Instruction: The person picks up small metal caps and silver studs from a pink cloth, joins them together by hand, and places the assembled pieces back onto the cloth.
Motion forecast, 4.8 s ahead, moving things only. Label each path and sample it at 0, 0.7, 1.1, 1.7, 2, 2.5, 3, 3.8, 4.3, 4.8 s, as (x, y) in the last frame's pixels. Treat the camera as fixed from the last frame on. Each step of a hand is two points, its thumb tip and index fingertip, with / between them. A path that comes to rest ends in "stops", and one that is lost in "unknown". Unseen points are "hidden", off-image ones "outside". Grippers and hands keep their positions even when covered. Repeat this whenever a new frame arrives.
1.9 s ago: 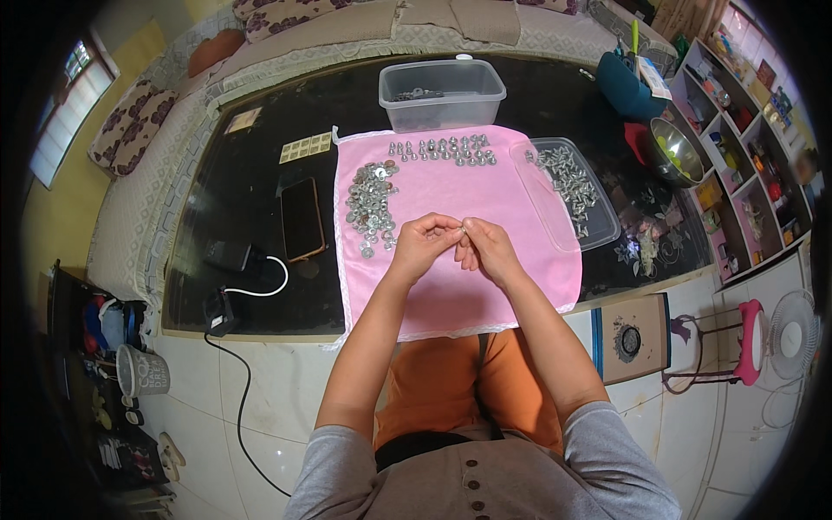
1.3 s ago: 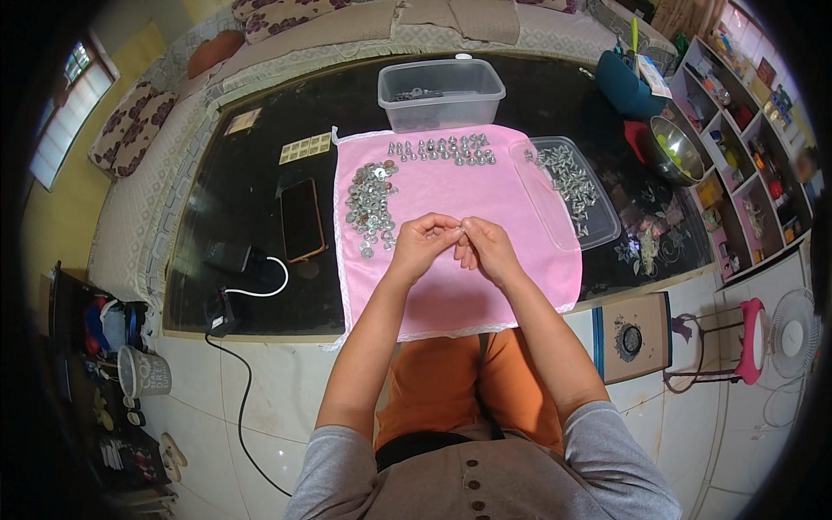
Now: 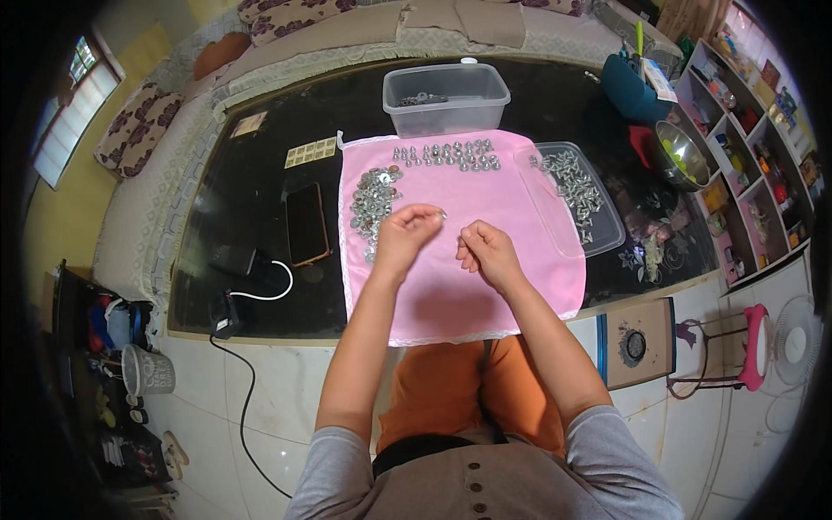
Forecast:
silver stud with metal cap: (442, 214) (406, 155) (403, 158) stops
round metal cap: hidden hidden hidden hidden hidden (394, 175) (393, 177) (459, 240) (457, 236) (452, 229)
silver threaded stud: hidden hidden hidden hidden hidden hidden hidden hidden (571, 202) (468, 229)
left hand: (440, 220)/(440, 213) (400, 158)/(398, 155) (398, 164)/(395, 161) (394, 171)/(389, 166) (395, 174)/(391, 170) (394, 179)/(391, 172) (389, 181)/(385, 178) (454, 234)/(453, 233) (450, 232)/(449, 229) (448, 227)/(448, 224)
right hand: (466, 229)/(462, 243) (463, 235)/(462, 249) (461, 237)/(461, 251) (461, 236)/(461, 250) (462, 235)/(461, 250) (461, 237)/(461, 249) (460, 236)/(460, 248) (571, 200)/(574, 195) (574, 204)/(576, 201) (469, 228)/(475, 225)

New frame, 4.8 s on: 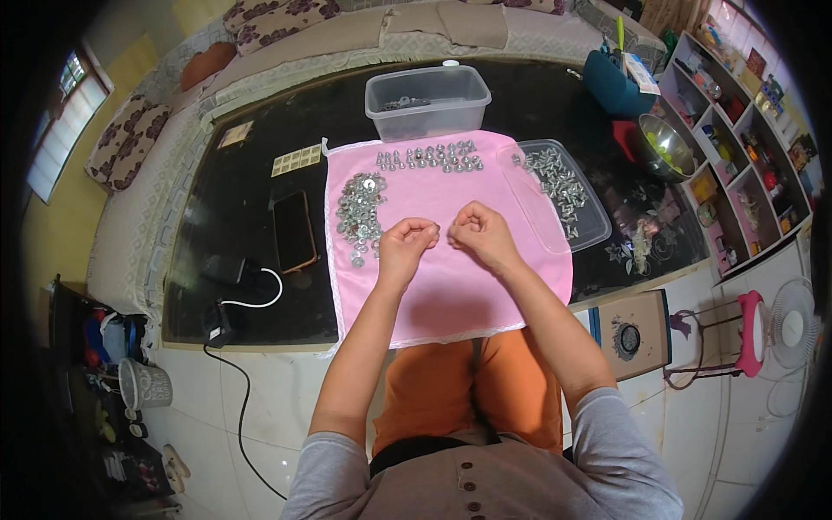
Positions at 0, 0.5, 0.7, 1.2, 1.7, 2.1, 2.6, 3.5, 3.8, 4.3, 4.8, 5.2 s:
small metal cap: hidden hidden hidden hidden hidden hidden (381, 200) (437, 225) stops

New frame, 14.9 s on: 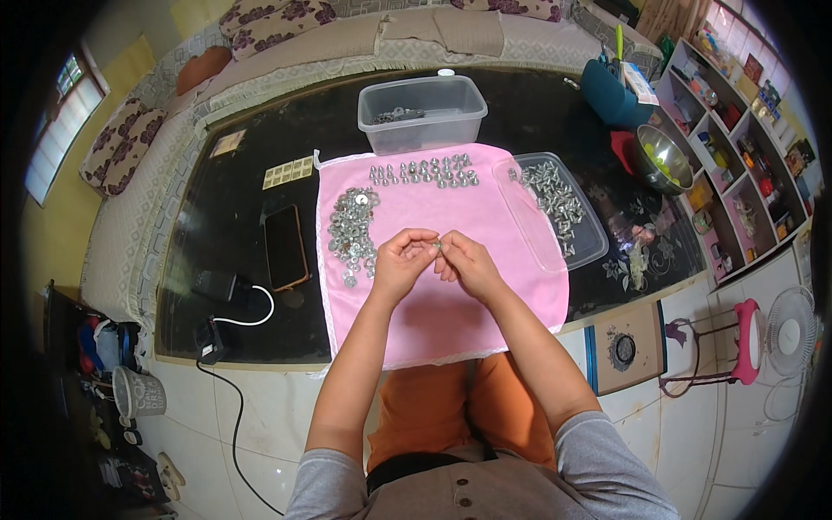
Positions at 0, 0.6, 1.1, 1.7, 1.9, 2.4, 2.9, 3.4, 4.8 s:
round metal cap: (439, 243) (440, 243) (438, 244) (437, 244) (438, 242) (438, 244) (434, 240) (434, 240) (418, 188)
silver threaded stud: (437, 243) (437, 243) (435, 242) (436, 243) (435, 242) (435, 242) (433, 240) (432, 240) (418, 188)
small metal cap: (438, 243) (439, 243) (436, 244) (436, 244) (436, 242) (436, 244) (433, 240) (432, 240) (418, 188)
left hand: (434, 248)/(434, 237) (433, 249)/(433, 237) (432, 248)/(431, 237) (431, 249)/(431, 237) (433, 248)/(431, 236) (433, 248)/(430, 237) (430, 245)/(429, 233) (429, 245)/(428, 234) (414, 202)/(413, 191)

